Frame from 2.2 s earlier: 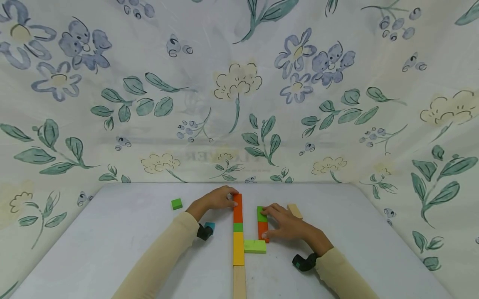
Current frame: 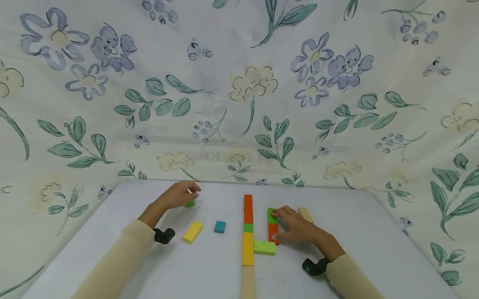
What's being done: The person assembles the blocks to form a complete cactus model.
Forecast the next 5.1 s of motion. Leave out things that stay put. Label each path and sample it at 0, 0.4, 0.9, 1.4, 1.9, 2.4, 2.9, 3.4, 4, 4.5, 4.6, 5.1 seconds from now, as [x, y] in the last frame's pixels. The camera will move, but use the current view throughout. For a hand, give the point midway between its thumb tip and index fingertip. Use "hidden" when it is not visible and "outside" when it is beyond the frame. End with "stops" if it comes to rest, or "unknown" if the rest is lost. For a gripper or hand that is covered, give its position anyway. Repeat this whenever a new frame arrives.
small green block: [190, 203] [189, 202] [190, 201] [191, 197] [206, 192] [219, 187] [232, 187] [243, 188] [247, 188] [248, 189] stops
left hand: [195, 195] [183, 200] [183, 203] [185, 199] [200, 192] [213, 188] [226, 187] [237, 188] [241, 188] [242, 189] [242, 190] [243, 194]

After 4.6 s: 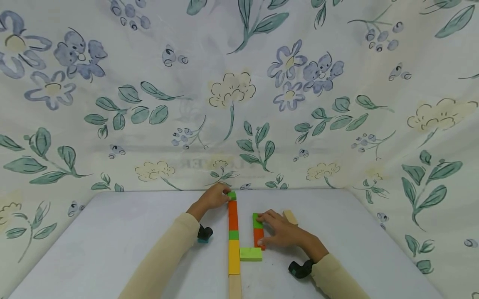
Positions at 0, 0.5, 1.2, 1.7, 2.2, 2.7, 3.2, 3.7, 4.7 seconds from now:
yellow rectangular block: [175, 245] [175, 245] [175, 245] [175, 245] [175, 245] [174, 245] [177, 249] [198, 248] [215, 236]
left hand: [226, 196] [227, 200] [223, 196] [207, 213] [187, 234] [173, 245] [174, 254] [196, 252] [212, 238]

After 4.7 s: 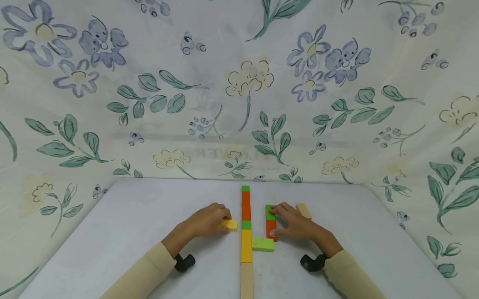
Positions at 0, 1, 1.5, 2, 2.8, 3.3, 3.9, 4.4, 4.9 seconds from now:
yellow rectangular block: [228, 225] [233, 218] [234, 217] [234, 217] [234, 217] hidden hidden hidden [231, 217]
left hand: [225, 227] [229, 222] [230, 220] [230, 220] [231, 218] [243, 232] [244, 237] stops
right hand: [264, 223] [264, 223] [264, 223] [264, 223] [264, 223] [264, 223] [264, 224] [271, 210] [295, 207]

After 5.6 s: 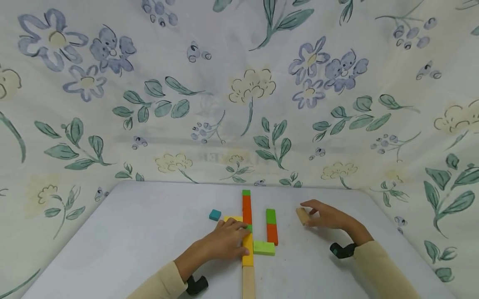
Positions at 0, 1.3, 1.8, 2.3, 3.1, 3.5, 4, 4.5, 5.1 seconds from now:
plain wooden block: [303, 216] [303, 216] [294, 206] [260, 193] [227, 204] [225, 207] stops
right hand: [298, 214] [297, 217] [288, 207] [254, 196] [220, 206] [218, 210] stops

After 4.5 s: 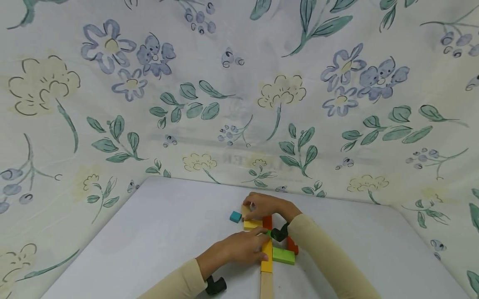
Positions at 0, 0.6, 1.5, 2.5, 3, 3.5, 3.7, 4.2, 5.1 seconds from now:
left hand: [265, 251] [265, 251] [265, 250] [265, 248] [266, 249] [266, 248] [266, 247] [241, 215] [231, 217]
right hand: [239, 213] [239, 214] [242, 211] [282, 235] [282, 240] stops

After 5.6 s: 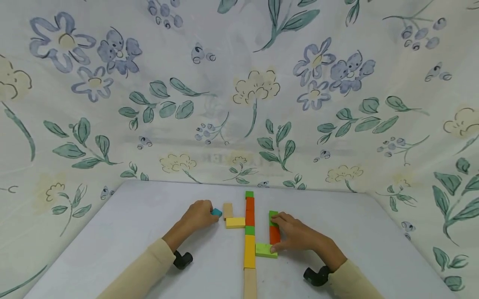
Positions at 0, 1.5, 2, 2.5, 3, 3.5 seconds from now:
small teal block: [216, 213] [226, 197] [227, 202] stops
left hand: [209, 217] [220, 199] [223, 204] [225, 206] [223, 214] [224, 214]

